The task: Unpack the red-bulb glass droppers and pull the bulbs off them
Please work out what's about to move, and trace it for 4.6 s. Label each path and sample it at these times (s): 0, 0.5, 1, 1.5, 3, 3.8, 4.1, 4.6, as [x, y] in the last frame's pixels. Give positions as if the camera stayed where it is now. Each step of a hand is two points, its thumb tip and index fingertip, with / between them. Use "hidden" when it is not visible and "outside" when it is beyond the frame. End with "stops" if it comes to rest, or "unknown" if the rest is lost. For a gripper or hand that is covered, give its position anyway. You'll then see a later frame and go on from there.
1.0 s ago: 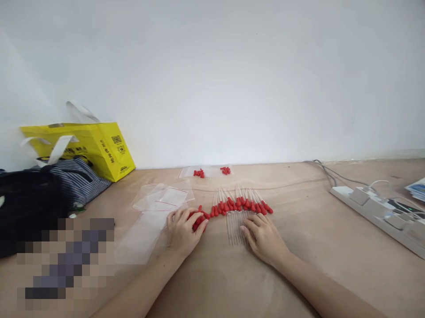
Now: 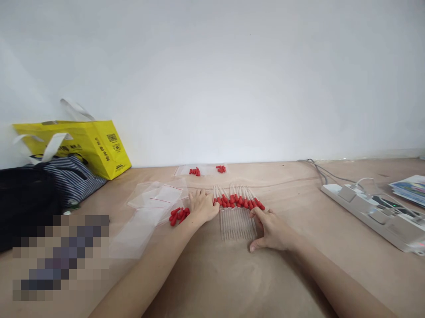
red rubber bulb: hidden [201, 201] [211, 239] [214, 236] [211, 234] [186, 219] [186, 219] hidden
clear glass dropper tube: hidden [208, 190] [224, 236] [224, 235] [230, 228] [218, 219] [217, 220] hidden
left hand: [216, 202]/[212, 204] [202, 199]/[200, 205] [205, 241]/[207, 241] [213, 236]/[220, 231] [205, 233]/[211, 231] [189, 219]/[190, 217] [194, 216]/[192, 218] [202, 207]/[199, 209]
right hand: [250, 248]/[251, 221] [249, 231]/[253, 218] [226, 238]/[221, 228] [228, 235]/[219, 234] [239, 229]/[233, 226] [218, 230]/[214, 230] [211, 234]/[211, 233] [246, 230]/[242, 232]

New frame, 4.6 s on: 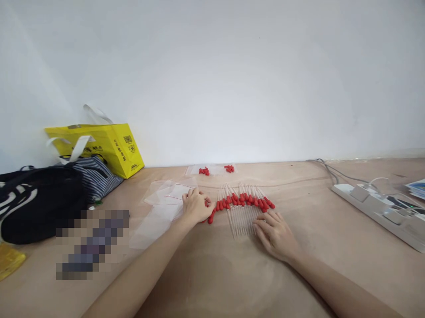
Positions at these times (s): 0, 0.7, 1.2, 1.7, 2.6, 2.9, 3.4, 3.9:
red rubber bulb: hidden hidden [221, 232] [227, 230] [227, 234] [227, 235] [227, 236] [215, 222]
clear glass dropper tube: hidden hidden [232, 230] [235, 230] [235, 234] [235, 235] [235, 237] [242, 215]
left hand: [214, 203]/[210, 205] [215, 198]/[210, 204] [218, 232]/[221, 231] [227, 231]/[231, 225] [226, 233]/[227, 235] [225, 234]/[228, 235] [225, 235]/[227, 240] [213, 225]/[219, 219]
right hand: [258, 225]/[254, 228] [257, 224]/[253, 226] [242, 230]/[231, 226] [238, 231]/[231, 228] [239, 234]/[236, 236] [239, 235]/[236, 237] [239, 235]/[236, 237] [248, 222]/[239, 216]

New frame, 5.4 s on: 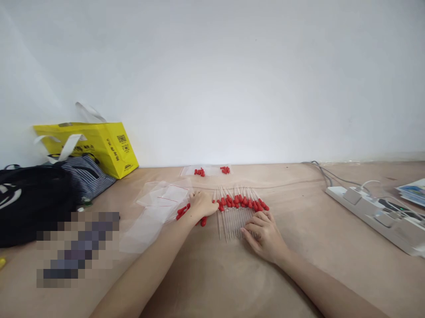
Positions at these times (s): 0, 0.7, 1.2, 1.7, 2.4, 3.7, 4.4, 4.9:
red rubber bulb: [214, 202] [216, 234] [221, 231] [220, 236] [198, 218] hidden hidden hidden
clear glass dropper tube: [214, 193] [227, 233] [229, 232] [229, 236] [222, 218] hidden hidden hidden
red rubber bulb: hidden hidden hidden hidden hidden [216, 204] [215, 229] [219, 231]
clear glass dropper tube: hidden hidden hidden hidden hidden [222, 192] [225, 229] [227, 232]
left hand: [215, 202]/[209, 208] [211, 235]/[213, 236] [219, 232]/[225, 228] [212, 234]/[221, 240] [198, 222]/[204, 212] [216, 206]/[213, 210] [214, 231]/[216, 227] [219, 232]/[224, 227]
right hand: [244, 229]/[246, 237] [234, 231]/[227, 232] [231, 232]/[227, 230] [235, 235]/[232, 237] [229, 227]/[218, 223] [250, 227]/[246, 228] [233, 230]/[225, 231] [227, 232]/[223, 231]

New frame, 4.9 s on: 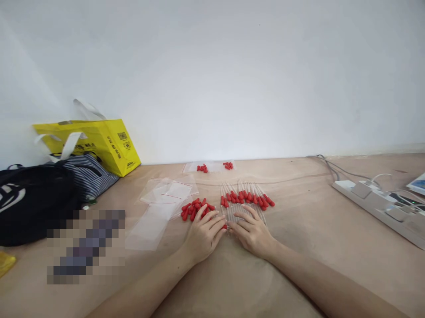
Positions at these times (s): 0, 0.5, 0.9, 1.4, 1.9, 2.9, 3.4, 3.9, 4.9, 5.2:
red rubber bulb: [224, 227] [226, 232] [224, 233] [204, 214] [203, 196] hidden hidden hidden hidden hidden
clear glass dropper tube: [232, 228] [233, 232] [232, 233] [235, 214] [223, 211] hidden hidden hidden hidden hidden
red rubber bulb: hidden hidden hidden hidden hidden [216, 192] [220, 223] [220, 227] [224, 231] [212, 220]
clear glass dropper tube: hidden hidden hidden hidden hidden [217, 182] [230, 220] [229, 228] [233, 231] [238, 214]
left hand: [224, 229]/[229, 224] [226, 232]/[226, 234] [222, 231]/[224, 235] [207, 217]/[213, 210] [205, 199]/[204, 196] [218, 194]/[213, 199] [216, 224]/[217, 226] [221, 225]/[225, 222] [218, 227]/[223, 232] [211, 221]/[214, 221]
right hand: [233, 229]/[229, 227] [236, 233]/[231, 234] [237, 233]/[233, 235] [241, 220]/[232, 217] [228, 220]/[221, 218] [252, 222]/[247, 220] [233, 223]/[226, 217] [230, 226]/[225, 222] [237, 230]/[233, 229] [244, 219]/[236, 214]

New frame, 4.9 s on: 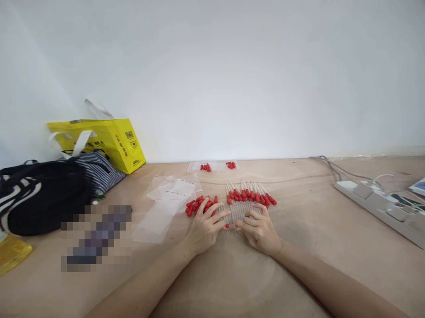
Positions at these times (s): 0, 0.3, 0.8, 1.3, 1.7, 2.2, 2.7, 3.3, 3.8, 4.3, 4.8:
red rubber bulb: [227, 226] [216, 215] [196, 201] [186, 200] hidden hidden hidden hidden hidden hidden hidden
clear glass dropper tube: [235, 226] [240, 211] [228, 208] hidden hidden hidden hidden hidden hidden hidden hidden
red rubber bulb: hidden hidden hidden hidden hidden [223, 194] [222, 205] [219, 223] [224, 219] [225, 221] [227, 223]
clear glass dropper tube: hidden hidden hidden hidden hidden [224, 184] [226, 198] [229, 221] [232, 219] [233, 221] [235, 223]
left hand: [221, 223]/[225, 227] [214, 216]/[217, 216] [197, 202]/[197, 195] [192, 199]/[190, 200] [220, 198]/[215, 200] [227, 195]/[220, 198] [207, 217]/[205, 220] [217, 225]/[218, 224] [222, 219]/[228, 216] [219, 219]/[225, 222] [219, 223]/[224, 226]
right hand: [240, 225]/[235, 225] [246, 215]/[238, 211] [230, 217]/[225, 216] [244, 239]/[241, 211] [243, 226]/[241, 208] [252, 213]/[247, 209] [229, 232]/[232, 199] [233, 220]/[229, 217] [234, 219]/[229, 217] [235, 220]/[232, 221] [236, 224]/[234, 224]

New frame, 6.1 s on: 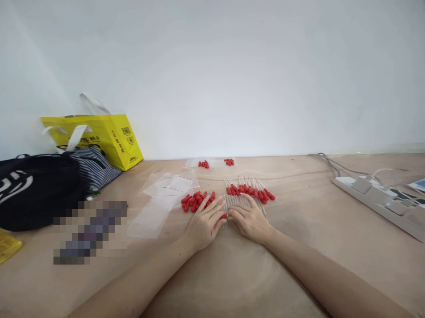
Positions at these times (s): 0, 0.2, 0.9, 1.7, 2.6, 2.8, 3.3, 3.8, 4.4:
red rubber bulb: [224, 216] [225, 217] [223, 220] [198, 199] [181, 195] hidden hidden hidden hidden
clear glass dropper tube: [232, 216] [233, 217] [231, 220] [239, 203] hidden hidden hidden hidden hidden
red-bulb glass dropper: hidden hidden hidden hidden hidden hidden [233, 186] [236, 185] [219, 206]
left hand: [223, 218]/[227, 216] [223, 218]/[227, 219] [219, 220]/[224, 223] [197, 203]/[201, 198] [183, 192]/[184, 192] [192, 194]/[193, 193] [236, 184]/[230, 185] [233, 182]/[232, 179] [205, 212]/[206, 214]
right hand: [236, 214]/[229, 217] [237, 216]/[228, 216] [236, 217]/[231, 218] [244, 207]/[233, 202] [221, 235]/[221, 210] [216, 229]/[219, 201] [232, 216]/[234, 216] [242, 207]/[243, 213] [233, 213]/[235, 198]

